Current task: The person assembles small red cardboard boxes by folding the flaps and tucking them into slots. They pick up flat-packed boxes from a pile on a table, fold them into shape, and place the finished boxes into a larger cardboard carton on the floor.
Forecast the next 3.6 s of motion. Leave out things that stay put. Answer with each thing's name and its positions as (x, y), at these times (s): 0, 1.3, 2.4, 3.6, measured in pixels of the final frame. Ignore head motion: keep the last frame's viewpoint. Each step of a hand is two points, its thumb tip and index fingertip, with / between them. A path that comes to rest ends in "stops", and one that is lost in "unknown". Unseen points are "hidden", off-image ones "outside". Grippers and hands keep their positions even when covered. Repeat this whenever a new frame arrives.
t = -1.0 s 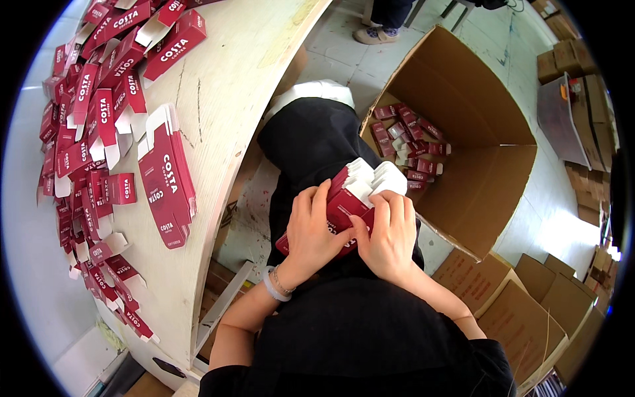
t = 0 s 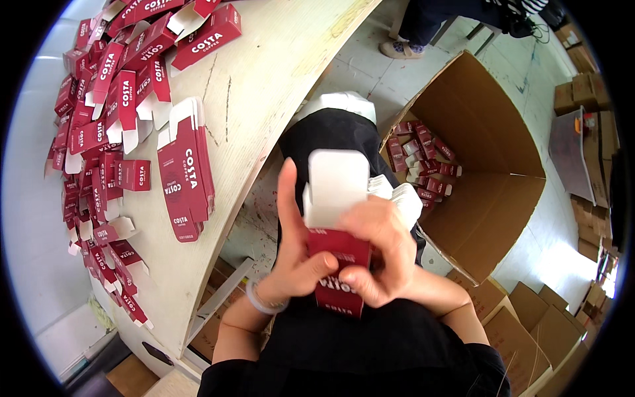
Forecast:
red Costa cardboard box: (338, 248) (367, 204) (333, 243) (346, 235)
left hand: (336, 259)/(285, 166) (391, 228)/(357, 177) (355, 274)/(327, 191) (366, 269)/(329, 217)
right hand: (338, 261)/(348, 222) (385, 221)/(377, 185) (341, 280)/(364, 236) (374, 232)/(365, 210)

